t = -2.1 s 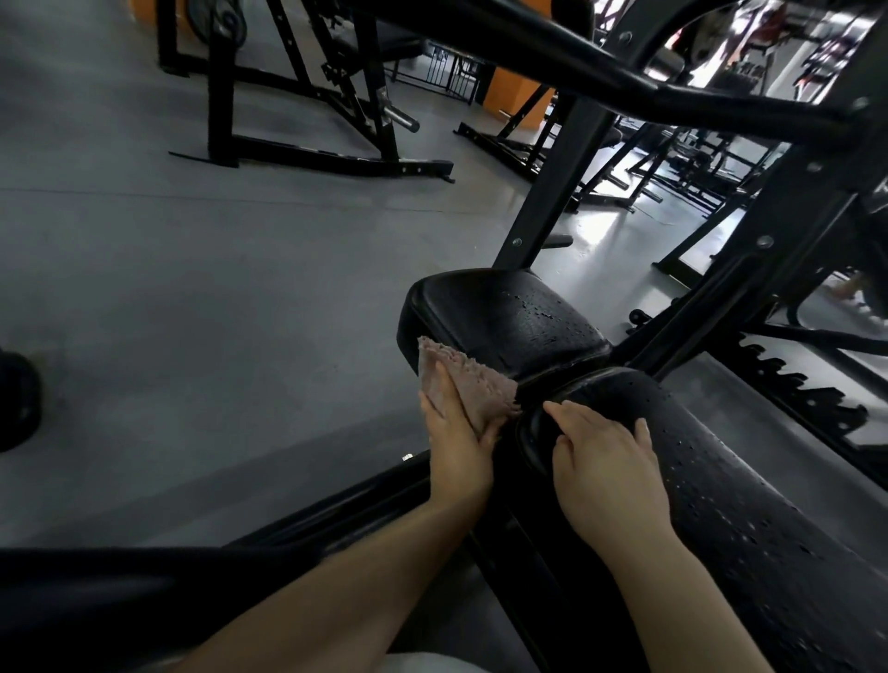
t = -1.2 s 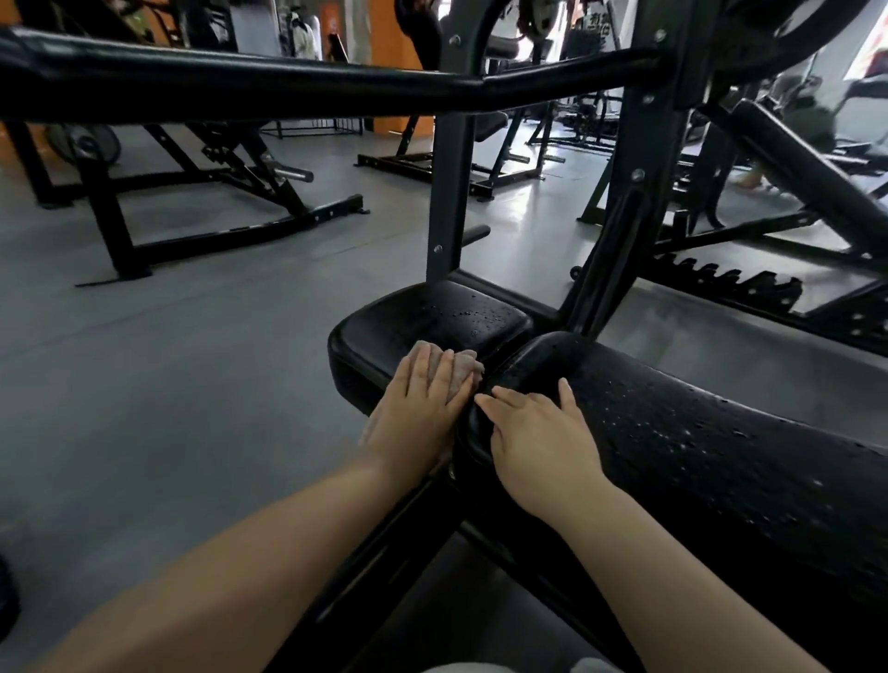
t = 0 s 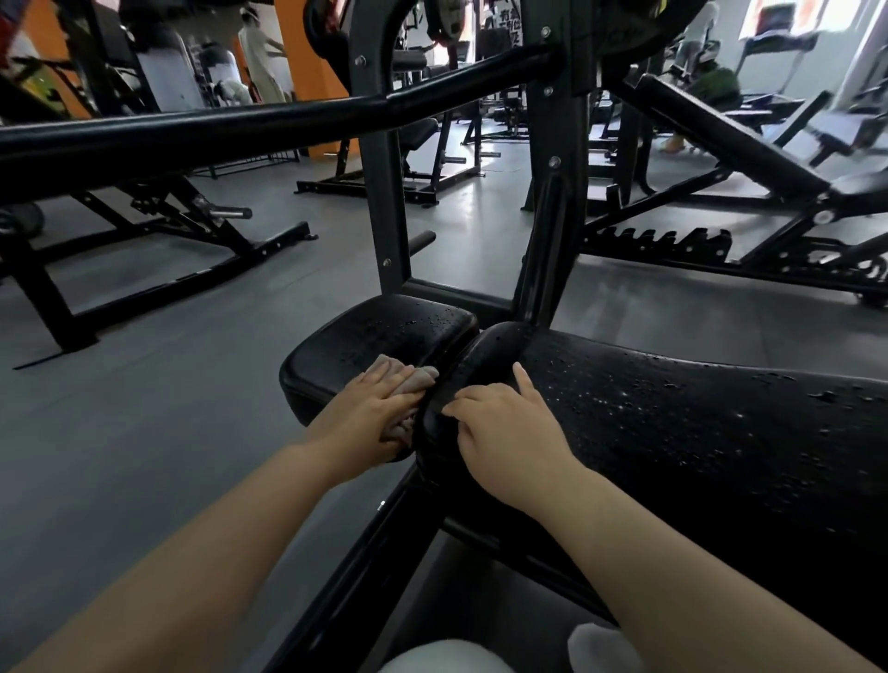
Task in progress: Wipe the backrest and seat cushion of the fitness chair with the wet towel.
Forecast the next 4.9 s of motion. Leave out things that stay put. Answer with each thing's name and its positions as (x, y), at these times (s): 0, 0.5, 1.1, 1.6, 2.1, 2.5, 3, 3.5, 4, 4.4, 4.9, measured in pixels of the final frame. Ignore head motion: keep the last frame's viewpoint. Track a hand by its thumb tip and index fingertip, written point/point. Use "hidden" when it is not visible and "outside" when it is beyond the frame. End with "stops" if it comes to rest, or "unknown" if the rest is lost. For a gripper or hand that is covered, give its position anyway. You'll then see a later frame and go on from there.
pinkish-gray towel: (400, 393) (505, 462) outside outside outside outside outside outside outside hidden outside
left hand: (409, 436)/(429, 383) (542, 479)/(531, 416) outside outside outside outside outside outside outside unknown
right hand: (456, 412)/(435, 400) (600, 452)/(571, 413) outside outside outside unknown

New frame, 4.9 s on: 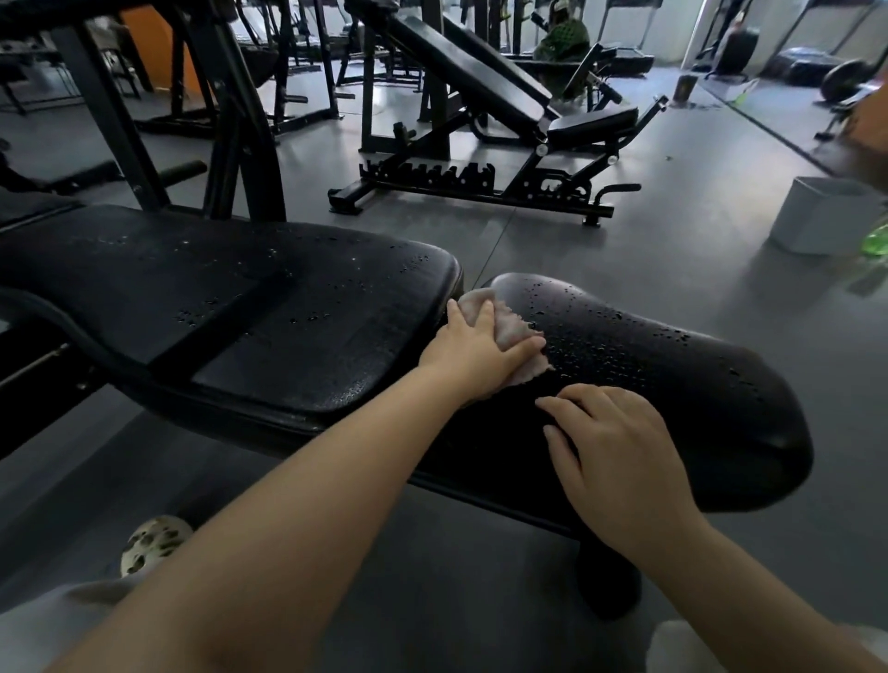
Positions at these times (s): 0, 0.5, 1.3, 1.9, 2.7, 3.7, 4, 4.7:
pinkish-gray towel: (502, 330) (509, 336) (501, 431) (684, 439) (776, 417) (765, 468) (681, 471) (491, 428)
left hand: (540, 339)/(486, 295) (524, 325)/(486, 295) (540, 480)/(526, 410) (703, 510)/(710, 448) (646, 444)/(638, 418) (636, 440)/(635, 415) (555, 419)/(571, 392) (398, 466)/(403, 426)
right hand: (554, 423)/(546, 406) (557, 427)/(547, 407) (651, 443)/(619, 431) (837, 472)/(792, 432) (766, 406)/(815, 390) (684, 442)/(742, 434) (591, 457)/(644, 445) (417, 464)/(409, 413)

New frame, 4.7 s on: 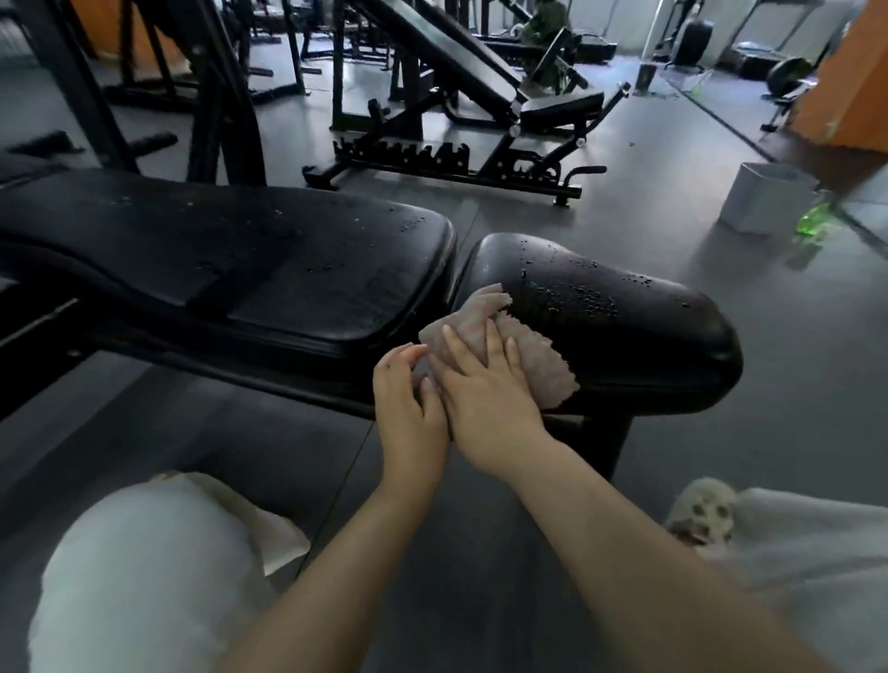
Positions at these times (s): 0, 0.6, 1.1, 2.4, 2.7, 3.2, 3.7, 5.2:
pinkish-gray towel: (497, 350) (473, 351) (462, 359) (597, 386) (710, 382) (679, 373) (683, 348) (671, 298)
left hand: (422, 380)/(425, 348) (482, 322)/(442, 306) (450, 332)/(448, 323) (607, 356)/(552, 400) (717, 352)/(698, 364) (666, 402)/(738, 349) (699, 376)/(726, 307) (699, 341)/(680, 331)
right hand: (437, 380)/(426, 342) (546, 369)/(531, 342) (549, 353)/(528, 346) (735, 335)/(702, 338) (727, 334)/(700, 333) (728, 308)/(703, 303) (758, 316)/(746, 305) (668, 276)/(651, 281)

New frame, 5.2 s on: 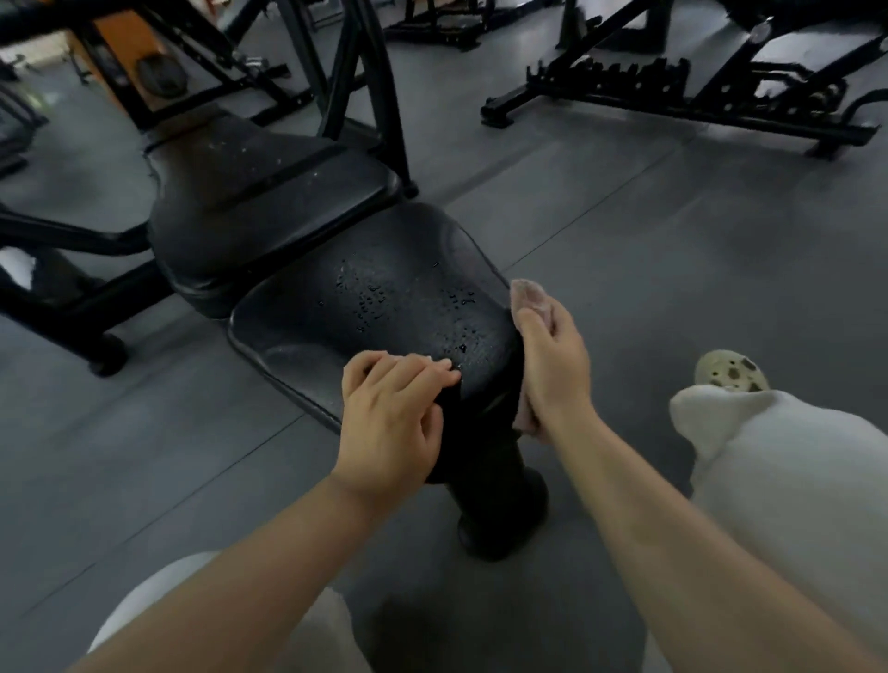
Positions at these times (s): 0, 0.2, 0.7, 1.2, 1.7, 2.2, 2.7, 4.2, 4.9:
pinkish-gray towel: (529, 333) (529, 365) (516, 349) (500, 325) (465, 281) (431, 228) (407, 235) (416, 203) (436, 224)
left hand: (420, 395)/(448, 376) (416, 389)/(445, 377) (419, 418)/(437, 391) (443, 412)/(428, 358) (482, 290)/(453, 256) (481, 250)/(441, 231) (474, 231)/(432, 219) (482, 252)/(425, 227) (469, 220)/(435, 246)
right hand: (520, 300)/(514, 300) (500, 370)/(555, 332) (505, 323)/(523, 293) (485, 324)/(492, 283) (446, 259)/(455, 236) (424, 224)/(423, 199) (399, 224)/(363, 216) (432, 197)/(379, 201) (454, 237)/(414, 210)

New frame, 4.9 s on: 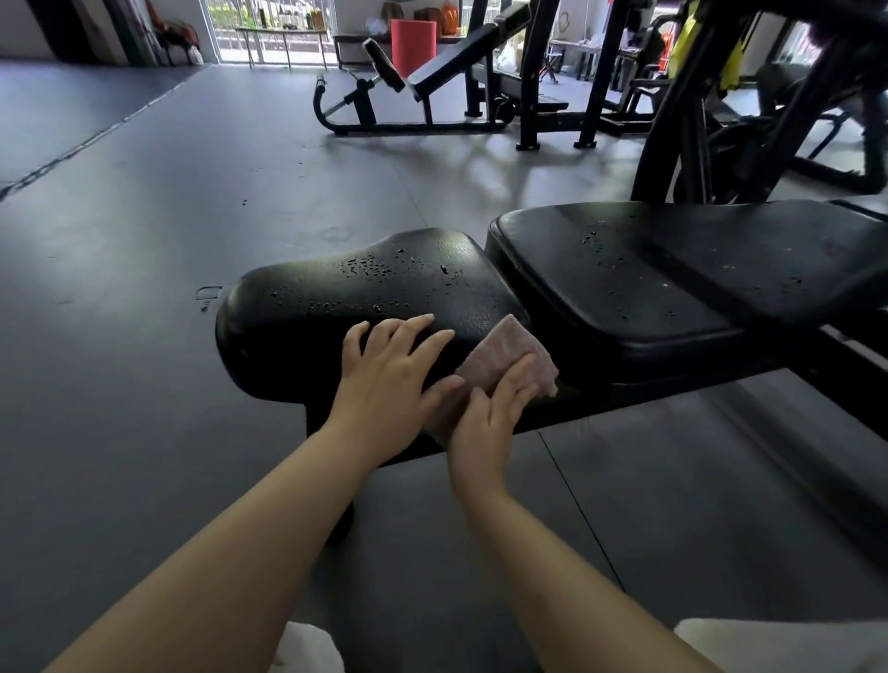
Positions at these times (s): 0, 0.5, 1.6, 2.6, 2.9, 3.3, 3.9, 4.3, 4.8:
pinkish-gray towel: (499, 368) (477, 396) (350, 402) (240, 378) (243, 348) (275, 321) (284, 289) (323, 309) (262, 292)
left hand: (454, 374)/(439, 340) (453, 403)/(430, 316) (367, 366)/(342, 392) (299, 366)/(252, 337) (302, 326)/(260, 300) (335, 340)/(317, 290) (326, 288)/(314, 264) (375, 320)/(348, 280) (286, 283)/(257, 268)
right hand: (475, 385)/(526, 345) (508, 422)/(474, 400) (428, 409)/(407, 382) (389, 376)/(383, 348) (409, 380)/(388, 353) (417, 372)/(389, 354) (439, 348)/(421, 356) (449, 336)/(431, 345) (462, 342)/(433, 346)

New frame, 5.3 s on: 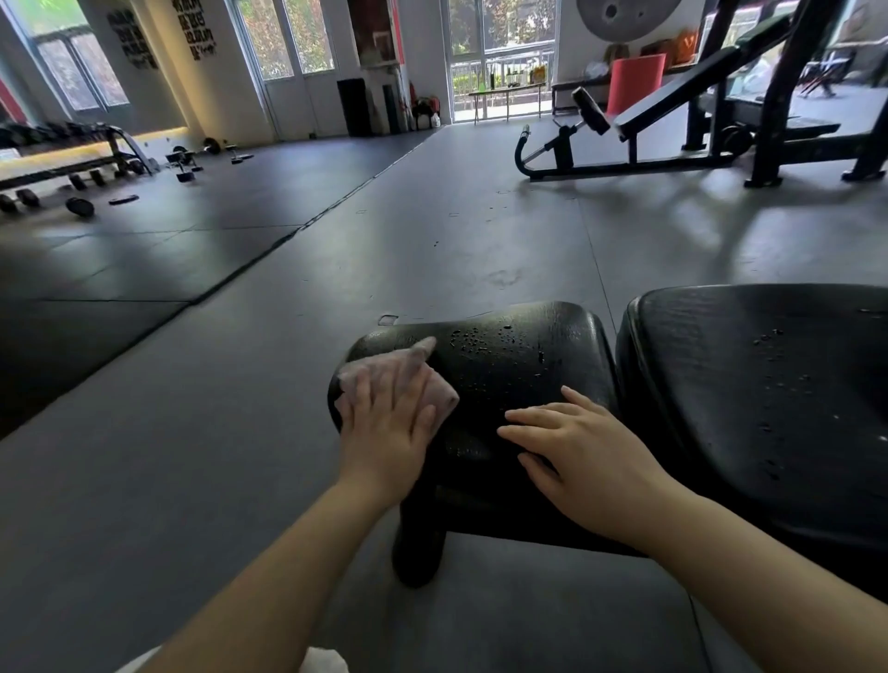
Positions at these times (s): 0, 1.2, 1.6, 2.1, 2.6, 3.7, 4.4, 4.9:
pinkish-gray towel: (397, 386) (523, 413) (559, 399) (569, 341) (541, 381) (539, 322) (514, 334) (406, 343)
left hand: (428, 404)/(411, 350) (451, 452)/(459, 389) (443, 457)/(453, 380) (442, 471)/(451, 392) (434, 491)/(441, 405) (435, 493)/(442, 410) (386, 433)/(379, 356) (380, 441)/(342, 356)
right hand: (524, 458)/(502, 450) (460, 439)/(492, 423) (510, 406)/(534, 360) (535, 333)/(554, 309) (517, 398)/(525, 348) (496, 314)/(515, 301) (473, 320)/(493, 305) (343, 364)/(353, 333)

